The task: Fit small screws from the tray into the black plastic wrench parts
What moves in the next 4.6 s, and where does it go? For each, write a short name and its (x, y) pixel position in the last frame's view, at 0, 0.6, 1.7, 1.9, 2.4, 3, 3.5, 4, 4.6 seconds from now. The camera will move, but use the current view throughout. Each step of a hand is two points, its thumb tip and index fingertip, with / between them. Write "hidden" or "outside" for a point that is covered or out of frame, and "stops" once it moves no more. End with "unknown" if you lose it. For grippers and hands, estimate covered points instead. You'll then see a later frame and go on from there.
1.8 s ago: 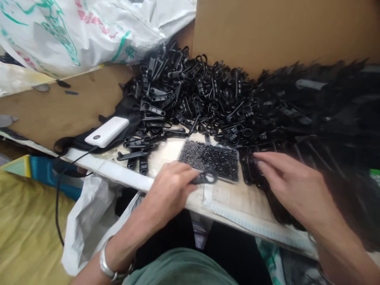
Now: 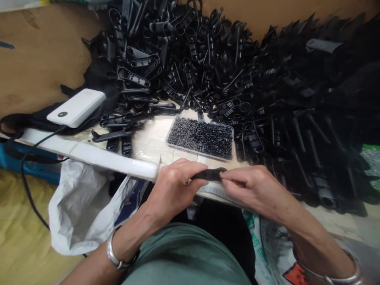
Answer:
left hand: (203, 179)/(208, 173) (204, 181)/(207, 170) (198, 125)/(198, 133) (199, 127)/(199, 133) (200, 126)/(201, 132) (215, 145)/(210, 137) (223, 150)/(214, 141) (227, 150)/(218, 140) (227, 147)/(218, 138)

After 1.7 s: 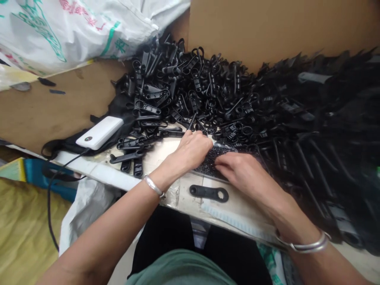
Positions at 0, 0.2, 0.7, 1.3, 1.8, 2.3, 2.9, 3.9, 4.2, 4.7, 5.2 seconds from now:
left hand: (203, 148)/(203, 155) (204, 149)/(205, 155) (205, 150)/(206, 155) (219, 171)/(214, 163) (226, 177)/(218, 167) (230, 177)/(221, 166) (230, 175)/(222, 164) (231, 180)/(225, 169) (202, 197)/(213, 191) (202, 203)/(212, 198) (205, 203)/(214, 198)
right hand: (221, 165)/(220, 173) (226, 164)/(220, 167) (232, 169)/(229, 164) (231, 172)/(229, 169) (230, 172)/(226, 169) (231, 175)/(228, 170) (229, 179)/(225, 172) (234, 178)/(231, 179) (236, 194)/(234, 195) (231, 200)/(228, 202) (226, 204)/(226, 211)

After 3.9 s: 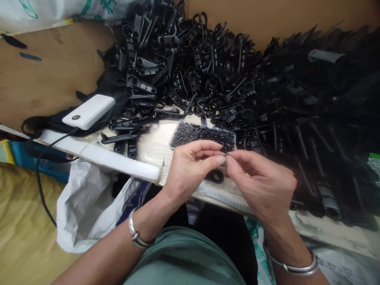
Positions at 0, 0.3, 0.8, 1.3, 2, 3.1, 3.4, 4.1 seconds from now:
black plastic wrench part: (211, 176) (208, 174) (209, 177) (209, 177) (207, 176) (205, 176) (208, 175) (224, 179)
left hand: (228, 158)/(222, 148) (197, 178)/(209, 172) (197, 183)/(207, 179) (200, 183)/(209, 178) (194, 186)/(215, 186) (195, 184)/(209, 190) (195, 187)/(210, 192) (200, 193)/(228, 186)
right hand: (230, 158)/(228, 159) (231, 173)/(229, 175) (226, 180)/(222, 182) (220, 183)/(220, 190) (221, 180)/(228, 194) (218, 181)/(216, 191) (215, 177)/(218, 189) (243, 179)/(233, 167)

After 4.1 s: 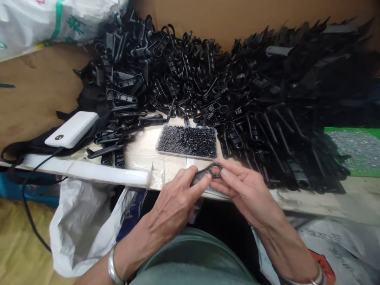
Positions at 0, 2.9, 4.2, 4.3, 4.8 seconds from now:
black plastic wrench part: hidden (166, 161) (189, 176) stops
left hand: (188, 190)/(212, 178) (153, 172)/(160, 170) (178, 181)/(182, 189) (178, 181)/(182, 189) (178, 180)/(177, 190)

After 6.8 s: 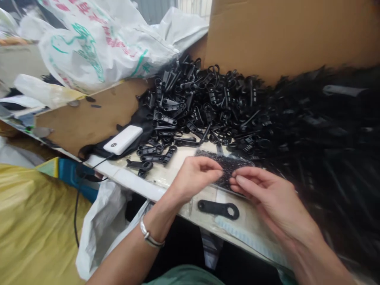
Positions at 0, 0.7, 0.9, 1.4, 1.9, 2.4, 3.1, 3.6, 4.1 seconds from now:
black plastic wrench part: (218, 209) (218, 209) (218, 209) (218, 209) (226, 211) stops
left hand: (224, 174)/(224, 173) (239, 189)/(228, 173) (237, 188)/(229, 173) (239, 190)/(235, 175) (212, 217)/(220, 212) (214, 219)/(221, 212) (210, 221)/(226, 225) (209, 224)/(226, 231) (205, 226)/(227, 232)
right hand: (237, 179)/(238, 173) (237, 186)/(241, 177) (238, 186)/(239, 179) (243, 190)/(238, 190) (251, 223)/(247, 226) (240, 220)/(238, 222) (236, 218)/(235, 226) (250, 228)/(239, 233) (244, 216)/(248, 232)

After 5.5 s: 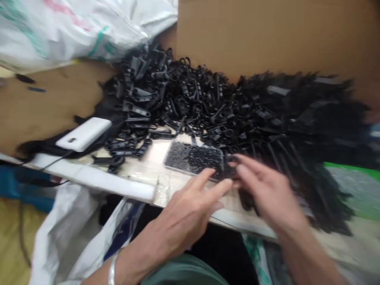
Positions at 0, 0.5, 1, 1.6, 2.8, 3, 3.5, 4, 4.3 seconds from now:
black plastic wrench part: (142, 148) (143, 146) (151, 155) (194, 187) (190, 187) stops
left hand: (210, 198)/(229, 182) (142, 158)/(139, 159) (140, 164)/(147, 161) (180, 192)/(185, 194) (183, 158)/(186, 161) (190, 161)/(191, 159) (201, 171)/(199, 159) (204, 178)/(203, 166) (204, 181)/(203, 167)

